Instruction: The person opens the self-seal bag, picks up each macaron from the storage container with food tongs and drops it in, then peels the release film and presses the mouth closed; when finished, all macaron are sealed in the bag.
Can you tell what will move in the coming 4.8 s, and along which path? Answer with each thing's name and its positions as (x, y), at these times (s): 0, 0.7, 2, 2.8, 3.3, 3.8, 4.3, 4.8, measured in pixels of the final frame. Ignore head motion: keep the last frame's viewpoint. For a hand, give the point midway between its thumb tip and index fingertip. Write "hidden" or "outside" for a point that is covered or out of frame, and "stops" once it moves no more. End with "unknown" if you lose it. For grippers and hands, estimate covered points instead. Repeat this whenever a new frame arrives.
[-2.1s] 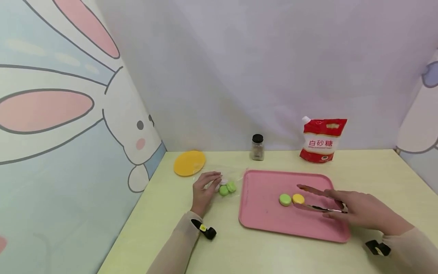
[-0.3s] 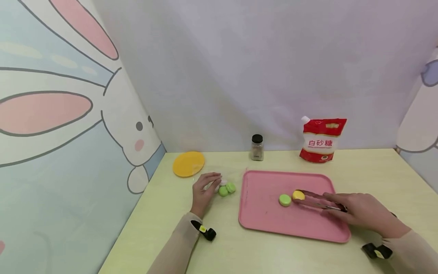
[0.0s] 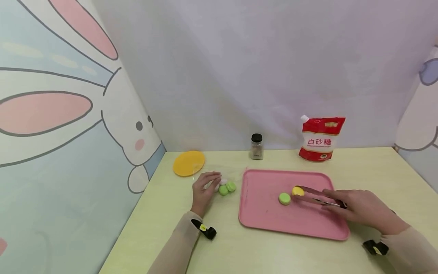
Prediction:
metal tongs with black handles: (326, 199) (275, 184) (239, 186) (241, 185) (260, 181) (306, 185) (317, 203) (314, 204)
yellow macaron: (298, 191) (250, 183) (218, 188) (215, 195) stops
right hand: (327, 205) (272, 192) (235, 193) (238, 192) (251, 185) (297, 190) (314, 211) (312, 210)

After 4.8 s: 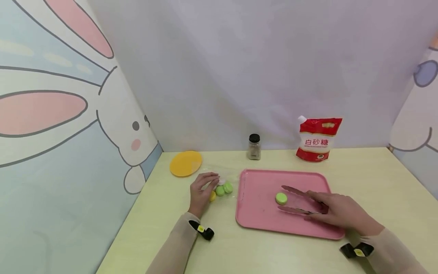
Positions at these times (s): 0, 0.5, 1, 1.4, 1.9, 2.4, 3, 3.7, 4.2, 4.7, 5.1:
metal tongs with black handles: (311, 204) (310, 202) (309, 203) (309, 202) (309, 202) (310, 201) (269, 187) (242, 189) (259, 184) (319, 185) (351, 183)
green macaron: (281, 199) (281, 198) (282, 196) (281, 197) (281, 197) (282, 195) (245, 184) (222, 192) (226, 202) stops
right hand: (309, 210) (308, 210) (309, 208) (309, 208) (309, 209) (310, 207) (269, 193) (243, 197) (258, 190) (313, 186) (347, 189)

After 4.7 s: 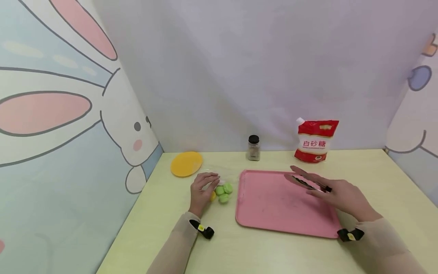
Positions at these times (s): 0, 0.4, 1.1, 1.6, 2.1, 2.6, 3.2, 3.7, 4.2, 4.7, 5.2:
metal tongs with black handles: (315, 183) (346, 182) (359, 186) (357, 185) (371, 191) stops
yellow macaron: (213, 196) (213, 196) (213, 196) (213, 196) (233, 179) (235, 189) (284, 181) (290, 191) (286, 190) (289, 195) (288, 196)
clear self-seal bag with macarons: (222, 185) (223, 186) (226, 187) (227, 184) (235, 171) (240, 173) (270, 175) (274, 182) (272, 181) (274, 185) (271, 188)
left hand: (218, 181) (217, 180) (240, 164) (237, 169) (231, 157) (231, 152) (242, 163) (253, 169) (248, 167) (252, 166) (256, 164)
right hand: (311, 185) (343, 189) (352, 187) (351, 182) (281, 180) (257, 174) (288, 157) (300, 167) stops

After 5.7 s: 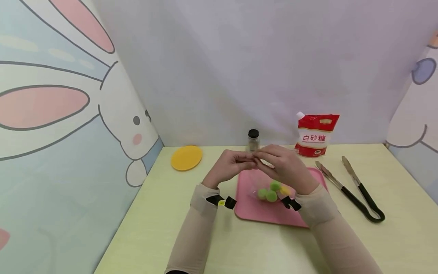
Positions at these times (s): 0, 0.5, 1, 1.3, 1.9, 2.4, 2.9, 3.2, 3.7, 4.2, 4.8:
thin release film strip: hidden hidden hidden hidden hidden hidden (272, 147) (275, 147) (287, 141) (296, 140) (313, 140)
left hand: (259, 163) (262, 170) (261, 168) (261, 167) (260, 172) (260, 166) (257, 164) (254, 162) (252, 161) (248, 159) (245, 159)
right hand: (255, 162) (257, 163) (268, 153) (262, 163) (256, 167) (260, 158) (282, 143) (286, 141) (303, 134) (321, 129) (346, 134)

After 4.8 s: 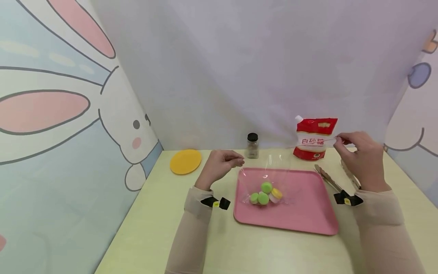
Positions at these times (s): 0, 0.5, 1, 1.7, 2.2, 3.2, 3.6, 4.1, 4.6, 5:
clear self-seal bag with macarons: (264, 183) (264, 183) (264, 183) (264, 183) (264, 184) (266, 184) (266, 184) (267, 190) (267, 194) (267, 190)
thin release film strip: (311, 143) (337, 149) (303, 194) (303, 199) stops
left hand: (244, 162) (244, 162) (245, 163) (247, 164) (244, 162) (240, 166) (245, 168) (258, 174) (266, 187) (256, 183)
right hand: (343, 137) (361, 142) (312, 178) (283, 161) (285, 166) (292, 166) (290, 164) (280, 172) (275, 186) (283, 183)

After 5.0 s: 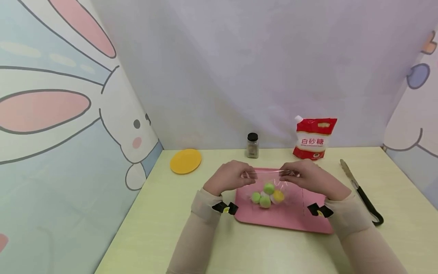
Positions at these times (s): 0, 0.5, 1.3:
yellow macaron: (279, 196) (278, 194) (238, 208)
clear self-seal bag with macarons: (267, 190) (266, 188) (224, 201)
left hand: (256, 183) (248, 177) (203, 189)
right hand: (283, 182) (291, 178) (249, 188)

